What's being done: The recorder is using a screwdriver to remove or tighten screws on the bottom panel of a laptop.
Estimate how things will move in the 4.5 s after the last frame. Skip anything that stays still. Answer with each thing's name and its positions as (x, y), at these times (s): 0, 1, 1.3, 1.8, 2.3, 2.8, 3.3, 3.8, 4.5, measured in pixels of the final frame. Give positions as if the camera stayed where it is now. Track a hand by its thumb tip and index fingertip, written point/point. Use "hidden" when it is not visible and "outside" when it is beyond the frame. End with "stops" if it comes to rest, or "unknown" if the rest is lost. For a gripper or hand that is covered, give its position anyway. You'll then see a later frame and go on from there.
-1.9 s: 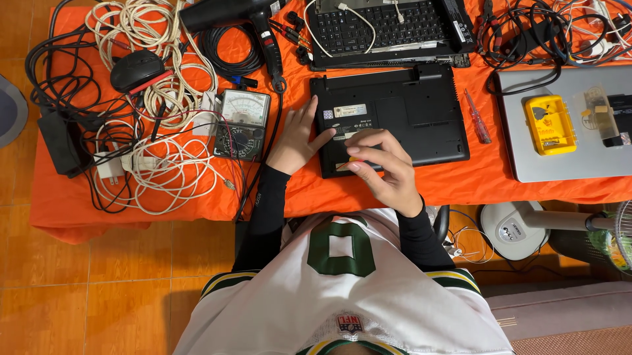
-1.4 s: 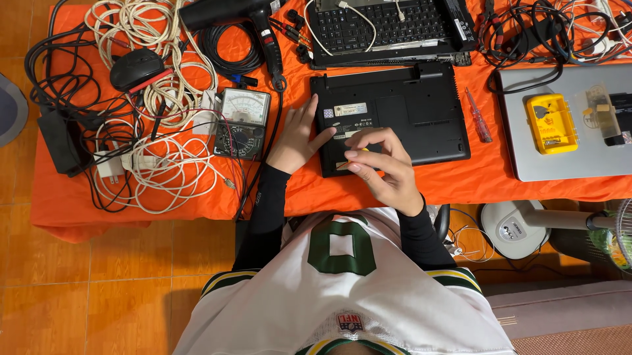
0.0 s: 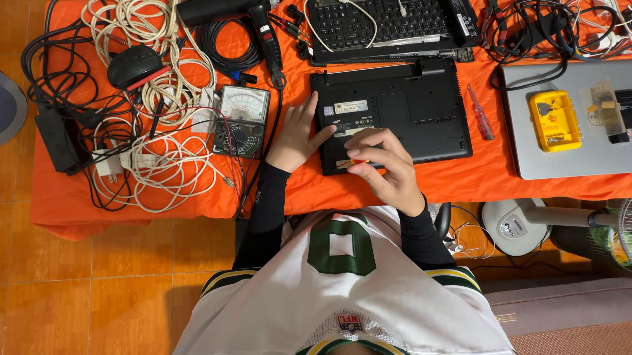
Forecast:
yellow and red screwdriver: (354, 162) (355, 159) (355, 162) (352, 162) (354, 163) (354, 164) (362, 153) stops
left hand: (335, 131)/(312, 91) (335, 132)/(312, 92) (335, 132)/(312, 92) (334, 132)/(312, 93) (335, 133)/(312, 93) (335, 133)/(312, 93) (334, 134)/(313, 94) (330, 132)/(308, 98) (329, 135)/(312, 108)
right hand: (349, 168)/(352, 155) (351, 167)/(351, 148) (346, 172)/(349, 151) (347, 168)/(349, 156) (348, 171)/(350, 157) (351, 169)/(352, 155) (362, 158)/(364, 135) (359, 156)/(363, 138) (361, 153)/(370, 132)

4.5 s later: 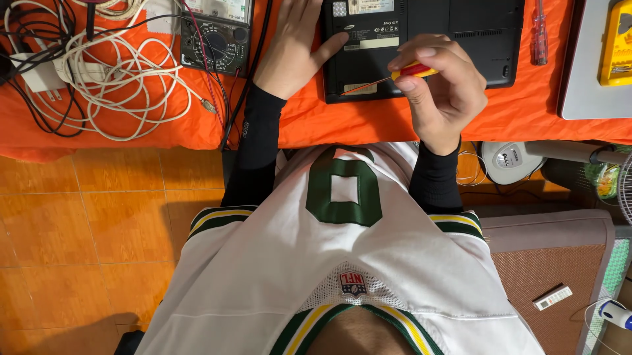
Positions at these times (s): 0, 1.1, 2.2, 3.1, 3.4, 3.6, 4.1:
yellow and red screwdriver: (400, 75) outside outside outside outside outside outside
left hand: (343, 39)/outside (351, 47)/outside (354, 41)/outside (352, 42)/outside (352, 42)/outside (351, 42)/outside (344, 61)/outside
right hand: (395, 79)/(418, 49) outside outside outside outside outside outside

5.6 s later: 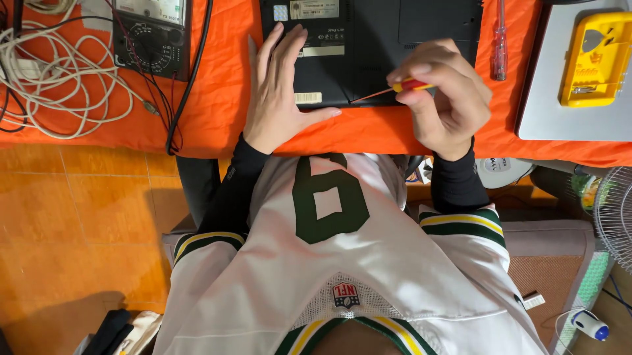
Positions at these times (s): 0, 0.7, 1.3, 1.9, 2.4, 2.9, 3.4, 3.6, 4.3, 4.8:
yellow and red screwdriver: (398, 88) (370, 88) (368, 95) (372, 97) (359, 86) (359, 87) (364, 89) (365, 83) (368, 90) (371, 91)
left hand: (336, 110)/(302, 36) (338, 106)/(324, 48) (337, 112)/(330, 54) (327, 102)/(328, 45) (329, 103)/(326, 42) (331, 103)/(325, 38) stops
right hand: (398, 90)/(413, 68) (364, 86)/(368, 72) (373, 93)/(365, 82) (376, 97)/(377, 80) (351, 84)/(352, 65) (351, 84)/(356, 69) (349, 94)/(362, 73) (362, 85)/(367, 56) (354, 91)/(366, 74) (362, 94)/(370, 79)

